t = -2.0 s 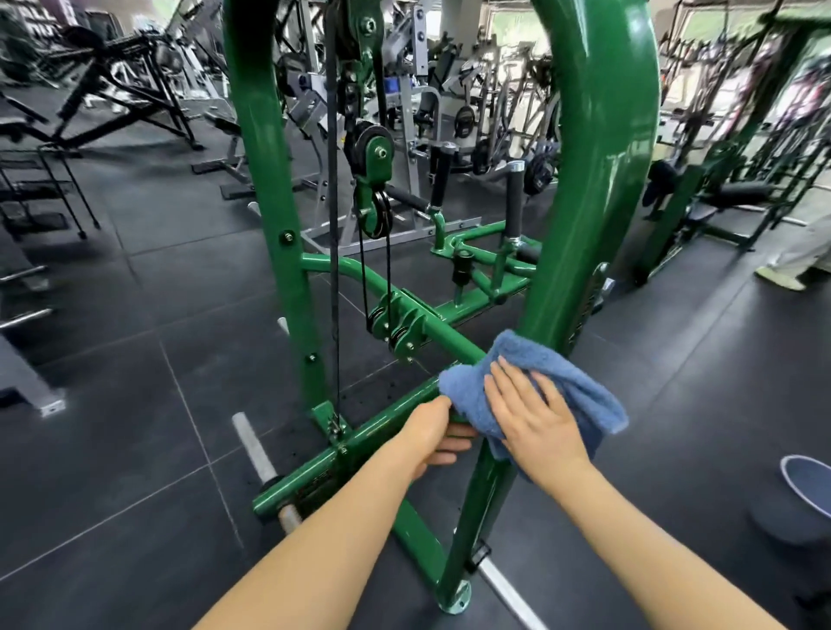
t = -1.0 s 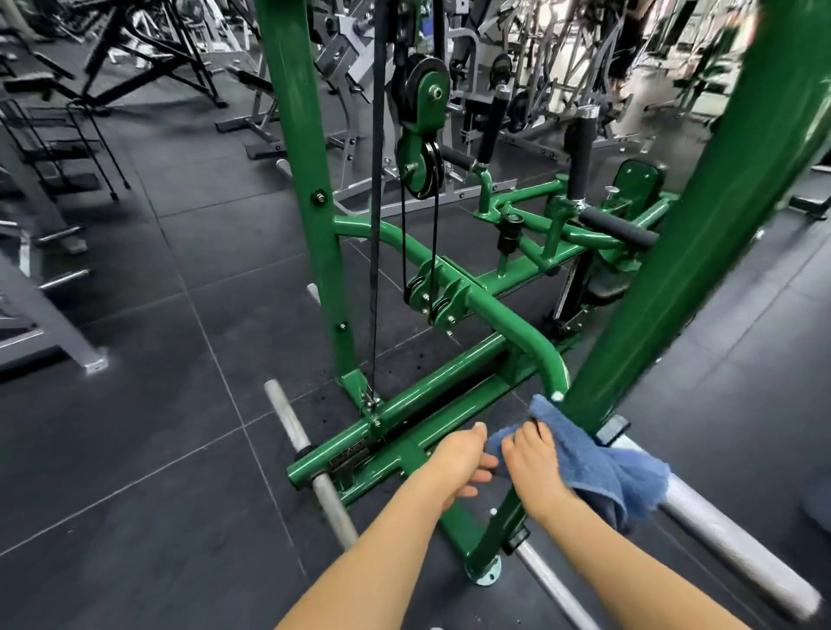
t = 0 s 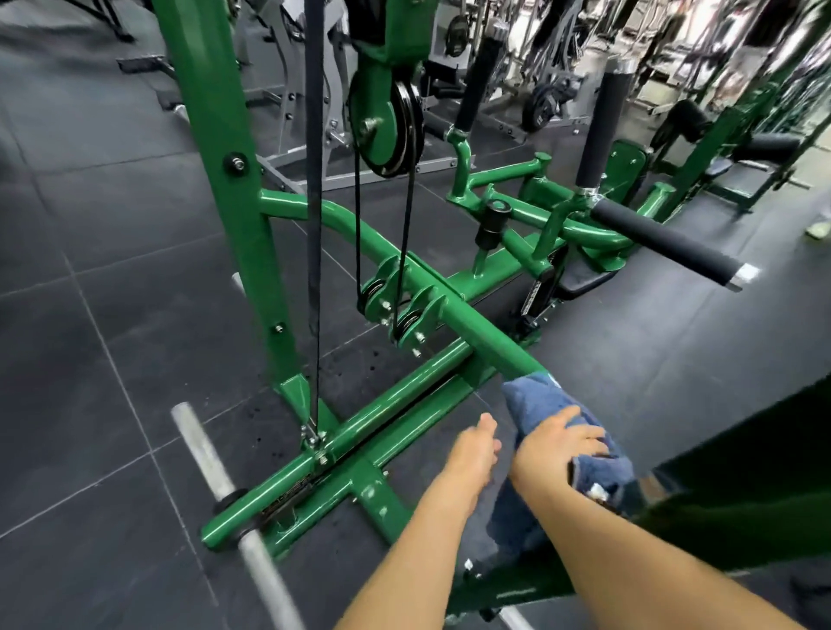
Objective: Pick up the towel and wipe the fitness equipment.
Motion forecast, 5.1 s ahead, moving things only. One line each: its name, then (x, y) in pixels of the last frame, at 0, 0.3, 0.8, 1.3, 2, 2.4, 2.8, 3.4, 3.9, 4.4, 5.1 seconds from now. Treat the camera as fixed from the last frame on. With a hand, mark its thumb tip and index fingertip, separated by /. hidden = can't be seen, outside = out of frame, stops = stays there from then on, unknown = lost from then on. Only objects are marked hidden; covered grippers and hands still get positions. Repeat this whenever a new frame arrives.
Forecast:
blue towel: (561, 452) (551, 429) (495, 357) (536, 413) (513, 550) (546, 575) (601, 607) outside outside outside (542, 578)
left hand: (485, 416)/(502, 431) (448, 414)/(460, 426) (425, 387)/(437, 396) (434, 421)/(447, 428) (451, 524)/(464, 530) (493, 512)/(507, 519) (491, 519)/(528, 577) (457, 602)/(498, 601) (467, 582)/(518, 600) (489, 593)/outside (479, 624)/(491, 626)
right hand: (542, 433)/(577, 404) (540, 394)/(547, 371) (468, 354)/(459, 332) (505, 402)/(493, 371) (510, 522)/(514, 521) (536, 520)/(544, 467) (528, 549)/(529, 502) outside/(470, 598) outside/(496, 576) outside/(542, 535) (574, 626)/(545, 576)

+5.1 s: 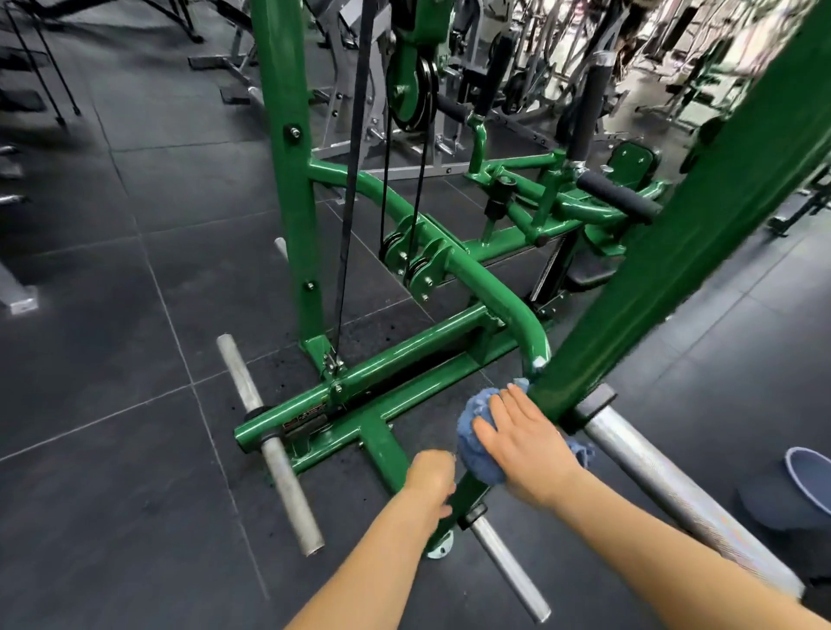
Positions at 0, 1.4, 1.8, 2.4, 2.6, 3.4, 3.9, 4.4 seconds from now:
blue towel: (504, 435) (452, 497) (463, 483) (433, 518) (428, 524) (413, 514) (398, 479) (379, 450)
left hand: (449, 459)/(458, 461) (425, 538)/(404, 491) (444, 522)/(435, 476) (421, 541)/(416, 520) (418, 550)/(412, 541) (390, 517)/(391, 493) (368, 496)/(368, 475) (347, 498)/(350, 480)
right hand: (525, 470)/(506, 433) (455, 509)/(448, 491) (461, 484)/(460, 470) (426, 516)/(426, 507) (422, 528)/(423, 514) (405, 510)/(425, 495) (392, 495)/(408, 476) (379, 457)/(387, 442)

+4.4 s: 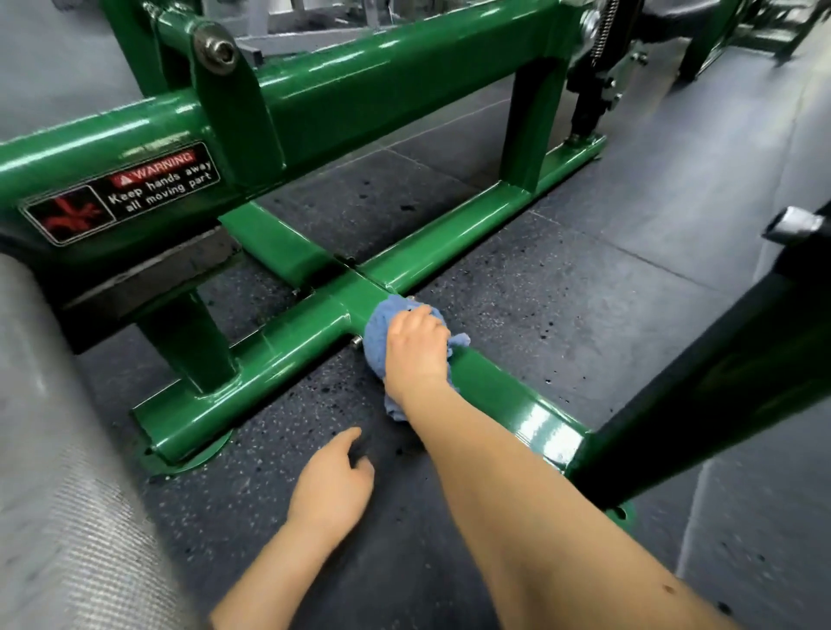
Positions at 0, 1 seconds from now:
blue towel: (405, 346) (484, 380)
left hand: (362, 458)/(358, 420) (426, 429)/(404, 368)
right hand: (408, 358)/(419, 326) (472, 402)/(478, 317)

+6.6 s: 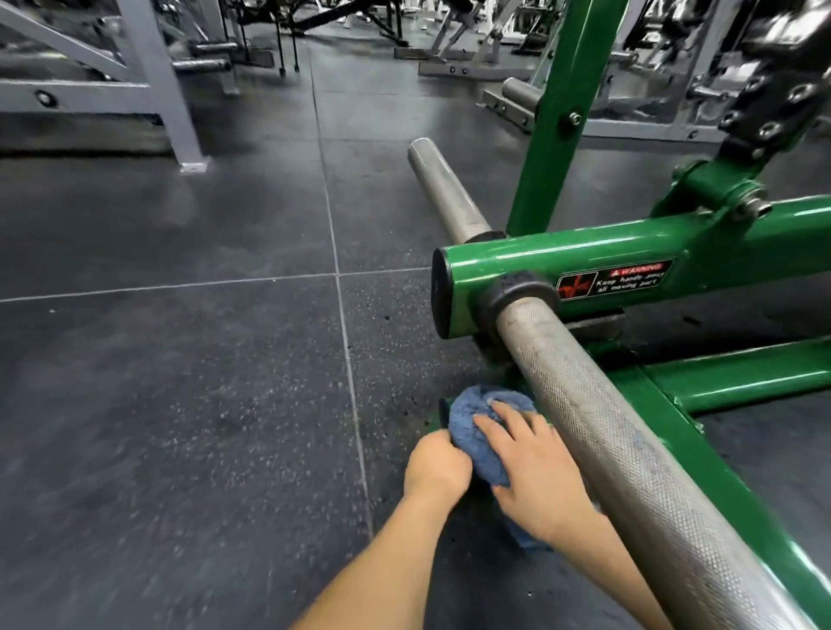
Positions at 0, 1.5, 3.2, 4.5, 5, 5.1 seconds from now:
blue towel: (491, 439) (493, 439) (632, 439) (586, 391) (592, 371) (579, 351)
left hand: (458, 452)/(475, 455) (431, 433)/(420, 417) (472, 418)/(484, 429) (550, 317)/(574, 366) (542, 340)/(589, 346) (554, 333)/(609, 344)
right hand: (485, 516)/(481, 450) (500, 558)/(487, 468) (573, 453)/(559, 412) (567, 414)/(563, 387) (505, 335)/(543, 274) (504, 307)/(548, 260)

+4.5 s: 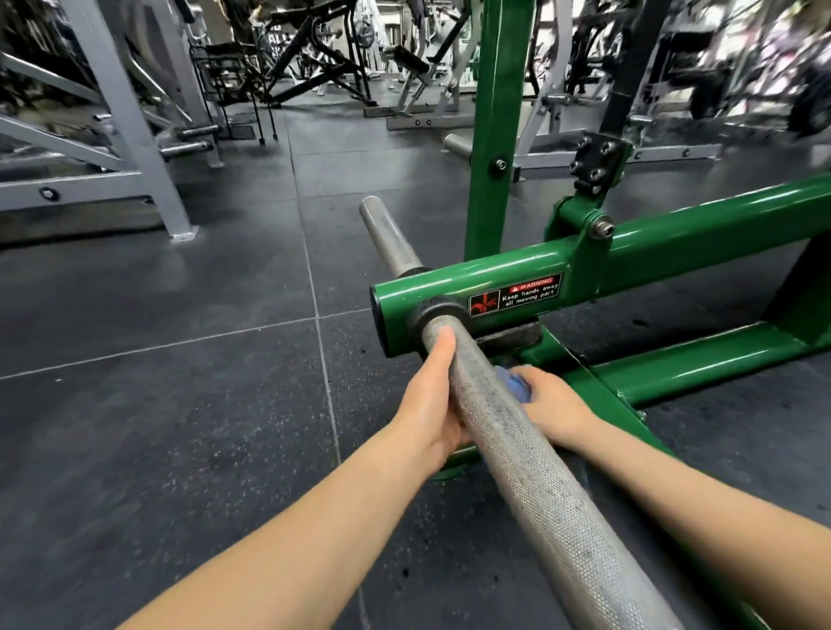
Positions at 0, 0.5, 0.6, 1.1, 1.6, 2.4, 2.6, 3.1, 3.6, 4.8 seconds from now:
blue towel: (513, 387) (479, 363) (473, 350) (497, 397) (507, 409) (549, 490) (568, 461) (592, 536) (635, 582) outside
left hand: (454, 327)/(485, 365) (456, 347)/(495, 348) (461, 340)/(505, 343) (439, 341)/(492, 357) (437, 340)/(501, 362) (493, 372)/(518, 399) (490, 373)/(515, 412) (484, 369)/(479, 429) (516, 412)/(440, 390) (534, 404)/(487, 325)
right hand: (497, 408)/(496, 387) (408, 343)/(444, 296) (409, 323)/(449, 285) (447, 356)/(486, 324) (457, 369)/(502, 328) (488, 417)/(542, 376) (496, 406)/(531, 425) (521, 453)/(590, 434) (553, 480)/(604, 487) (649, 496)/(681, 519)

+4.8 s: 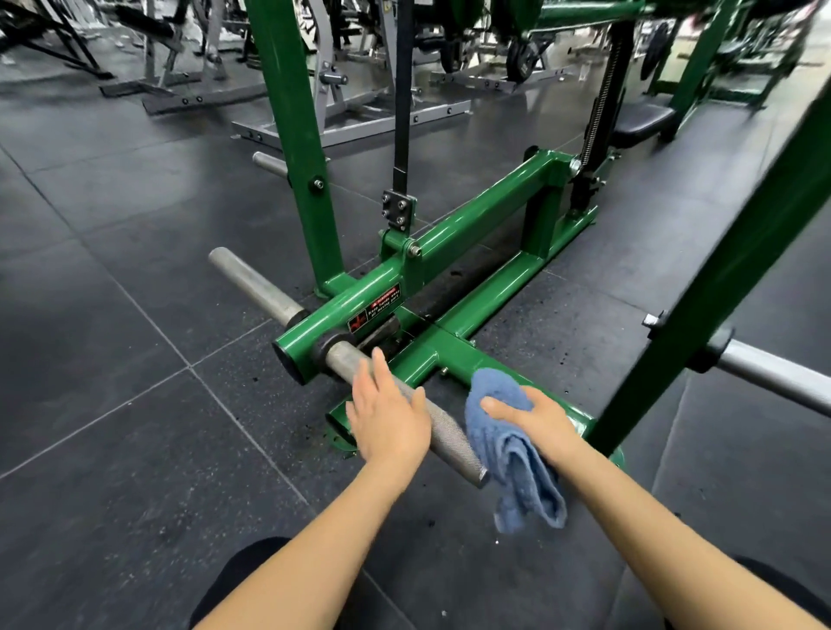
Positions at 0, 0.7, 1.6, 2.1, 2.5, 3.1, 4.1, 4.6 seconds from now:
blue towel: (512, 448) (481, 516) (473, 421) (467, 405) (448, 396) (425, 373) (380, 370) (386, 384)
left hand: (415, 384)/(374, 348) (474, 397)/(478, 405) (410, 358)/(403, 332) (415, 360)/(412, 335) (410, 367)/(399, 333) (381, 370)/(353, 337) (314, 374)/(330, 385) (324, 376)/(320, 349)
right hand: (474, 406)/(490, 407) (488, 469)/(512, 451) (434, 398)/(430, 386) (424, 386)/(420, 383) (398, 371)/(399, 368) (382, 361)/(379, 365) (348, 384)/(321, 356) (352, 410)/(326, 366)

